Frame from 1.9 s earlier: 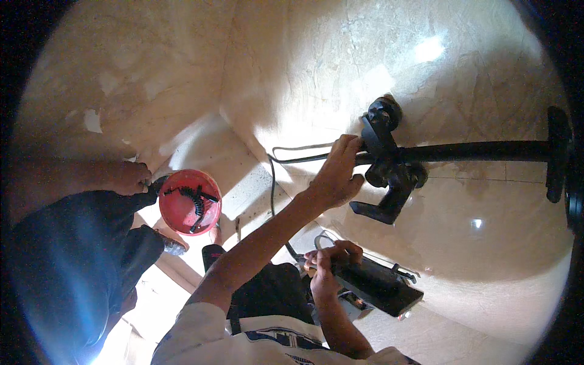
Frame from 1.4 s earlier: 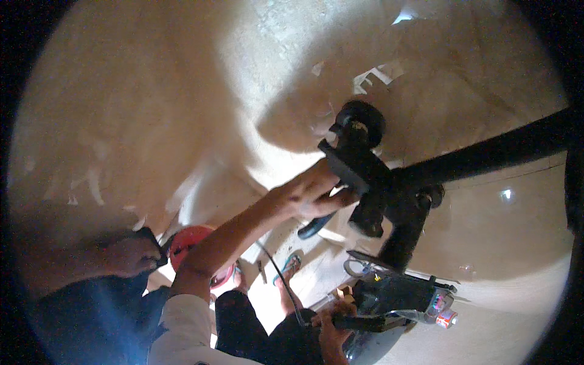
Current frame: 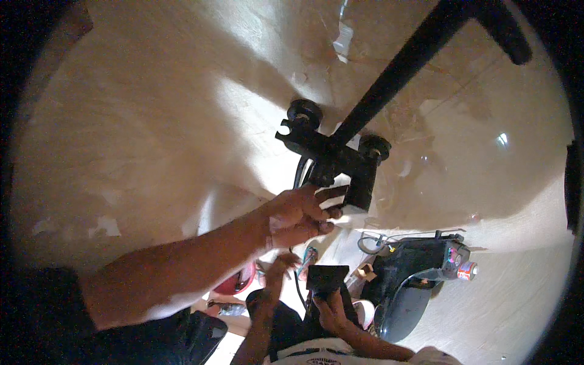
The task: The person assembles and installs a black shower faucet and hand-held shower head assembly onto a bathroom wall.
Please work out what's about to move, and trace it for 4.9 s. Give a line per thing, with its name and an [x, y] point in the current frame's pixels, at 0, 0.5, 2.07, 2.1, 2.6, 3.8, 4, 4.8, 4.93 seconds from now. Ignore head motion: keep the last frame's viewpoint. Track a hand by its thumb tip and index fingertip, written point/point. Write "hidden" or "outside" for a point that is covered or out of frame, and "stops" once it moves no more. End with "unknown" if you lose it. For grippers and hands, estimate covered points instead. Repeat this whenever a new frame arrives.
black hand-held shower head: [326, 281] [369, 285] [374, 270] [374, 269] [372, 263] [380, 262] [381, 259] [374, 244] [377, 244]
long black shower hose: [297, 285] [304, 281] [295, 252] [295, 253] [302, 258] [298, 262] [271, 218] [278, 249] [277, 240]
left hand: [326, 220]/[343, 186] [297, 183]/[291, 165] [312, 154]/[320, 148] [308, 153]/[320, 150] [308, 143]/[318, 145] [321, 152]/[314, 134] [313, 148]/[308, 130] [271, 168]/[271, 158] [251, 176]/[255, 171]
right hand: [314, 297]/[318, 285] [353, 291]/[361, 283] [355, 281]/[356, 274] [357, 282]/[357, 276] [351, 278]/[354, 271] [358, 279]/[361, 269] [359, 277]/[361, 267] [359, 266]/[359, 258] [361, 267]/[360, 258]

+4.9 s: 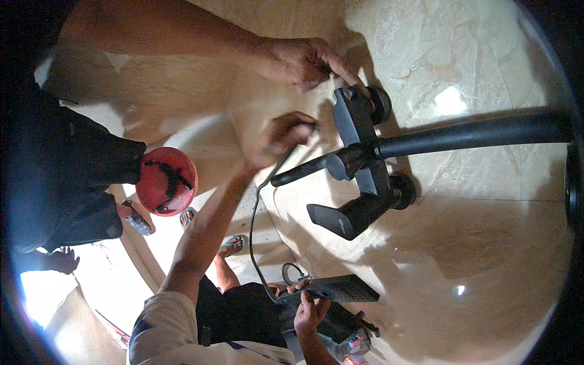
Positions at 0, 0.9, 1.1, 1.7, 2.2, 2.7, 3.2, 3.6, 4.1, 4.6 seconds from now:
black hand-held shower head: [332, 290] [373, 298] [373, 298] [373, 293] [390, 307] [386, 315] [385, 316] [390, 315] [386, 318] [383, 319]
long black shower hose: [255, 210] [239, 226] [269, 226] [262, 217] [277, 246] [258, 252] [275, 240] [277, 244] [267, 262] [276, 241]
black faucet lever handle: [332, 221] [332, 221] [332, 221] [332, 221] [369, 242] [370, 243] [365, 246] [373, 253] [373, 253] [368, 246]
left hand: [301, 127]/[304, 127] [364, 202]/[375, 196] [369, 185]/[379, 182] [369, 187]/[384, 180] [357, 214]/[359, 216] [352, 240]/[369, 253] [340, 232]/[352, 248] [377, 243]/[348, 248] [352, 229]/[357, 254] [361, 259]/[340, 230]
right hand: [300, 298]/[307, 291] [349, 301]/[355, 287] [346, 305]/[352, 290] [344, 296]/[351, 284] [348, 304]/[359, 294] [353, 311]/[362, 305] [351, 311]/[361, 305] [358, 312]/[366, 306] [353, 315]/[361, 309] [346, 316]/[356, 309]

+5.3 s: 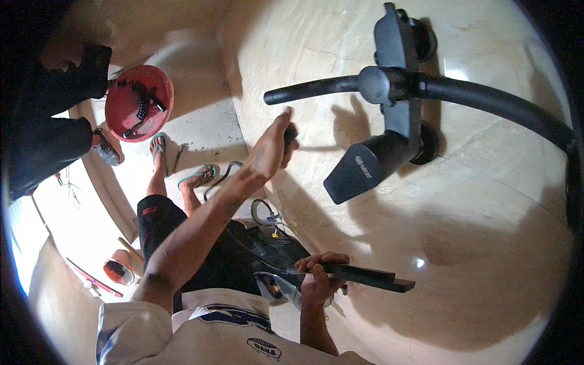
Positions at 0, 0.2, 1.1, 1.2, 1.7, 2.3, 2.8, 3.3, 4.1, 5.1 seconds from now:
black hand-held shower head: [356, 275] [351, 272] [359, 268] [359, 267] [357, 235] [365, 226] [396, 233] [420, 225] [370, 295] hidden
long black shower hose: [217, 181] [221, 170] [226, 140] [223, 156] [254, 150] [228, 113] [254, 125] [260, 65] [313, 192] [510, 244]
left hand: [283, 109]/[292, 145] [363, 104]/[367, 111] [386, 128]/[388, 113] [390, 126]/[392, 114] [393, 130]/[387, 123] [389, 126]/[386, 110] [376, 125]/[376, 109] [362, 159]/[380, 146] [364, 139]/[363, 118] [352, 99]/[363, 104]
right hand: [313, 264]/[325, 257] [310, 263]/[321, 255] [320, 263]/[330, 254] [320, 262]/[329, 254] [318, 224]/[326, 224] [323, 206]/[328, 205] [363, 161]/[364, 161] [387, 182]/[384, 180] [384, 259]/[379, 253] unknown

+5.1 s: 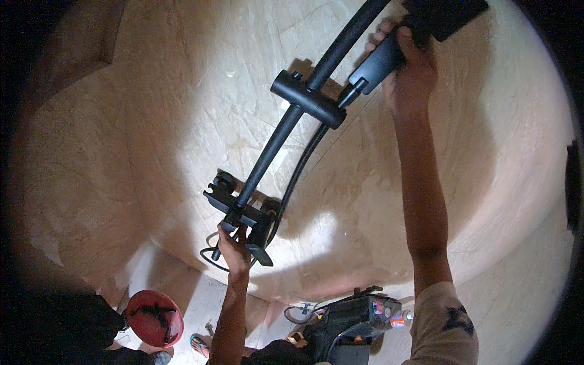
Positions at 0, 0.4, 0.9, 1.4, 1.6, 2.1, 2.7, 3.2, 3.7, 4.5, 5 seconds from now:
long black shower hose: [283, 205] [284, 203] [294, 180] [456, 207] [403, 200] [357, 188] [244, 280] [228, 285] [237, 292] [207, 273] [222, 277]
right hand: [404, 32]/[401, 21] [373, 52]/[371, 42] [272, 261]/[268, 260] [224, 212]/[216, 205] [211, 208]/[201, 201] [211, 220]/[200, 215] [276, 246]/[271, 235] [290, 236]/[284, 224] [290, 235]/[285, 224] [265, 224]/[267, 224] [273, 240]/[272, 237]

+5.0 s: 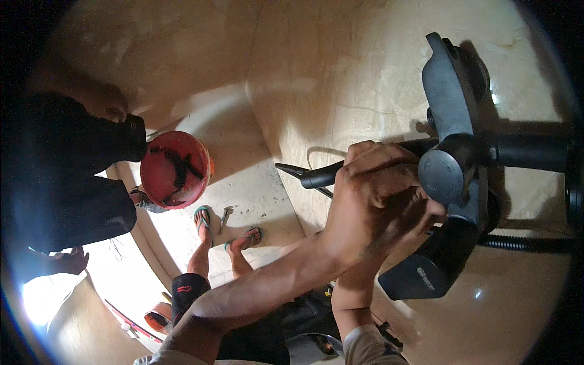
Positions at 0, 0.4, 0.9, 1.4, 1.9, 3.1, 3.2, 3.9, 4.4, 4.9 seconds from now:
long black shower hose: [284, 169] [279, 158] [270, 150] [267, 138] [264, 142] [262, 169] [262, 170] [265, 171] [270, 173] [265, 170]
left hand: [402, 203]/[410, 186] [427, 185]/[414, 172] [416, 164]/[400, 141] [401, 144]/[397, 127] [416, 139]/[402, 116] [433, 169]/[423, 148] [434, 168]/[422, 147] [431, 168]/[419, 150] [427, 178]/[419, 166] [368, 181]/[369, 168]
right hand: [399, 193]/[399, 187] [408, 189]/[408, 179] [410, 183]/[412, 169] [413, 182]/[417, 164] [416, 184]/[421, 161] [427, 153]/[396, 99] [426, 152]/[401, 103] [400, 126]/[409, 127] [417, 143]/[432, 124] [384, 165]/[409, 159]

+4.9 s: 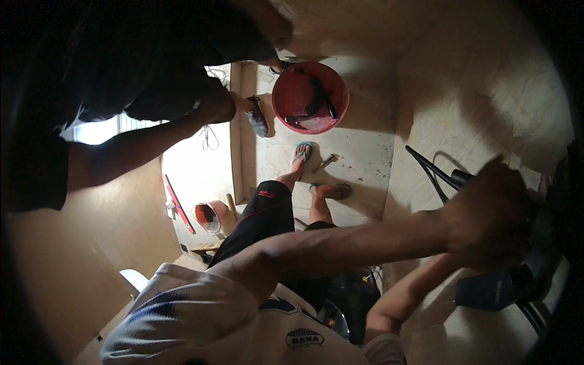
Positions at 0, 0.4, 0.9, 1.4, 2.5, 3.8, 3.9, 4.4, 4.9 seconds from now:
black sprayer with coiled hose: [316, 98] [316, 98] [327, 103] [331, 104] hidden outside [260, 338] [204, 258] [329, 342]
left hand: [492, 220]/[499, 212] [296, 146]/[295, 137] [294, 120]/[291, 113] [285, 113]/[280, 108] outside [271, 359]/[291, 347] [261, 332]/[287, 315] [232, 288]/[266, 249] [294, 319]/[319, 328]
right hand: [497, 215]/[512, 224] [337, 167]/[349, 164] [332, 97]/[338, 95] [342, 107]/[332, 109] unknown

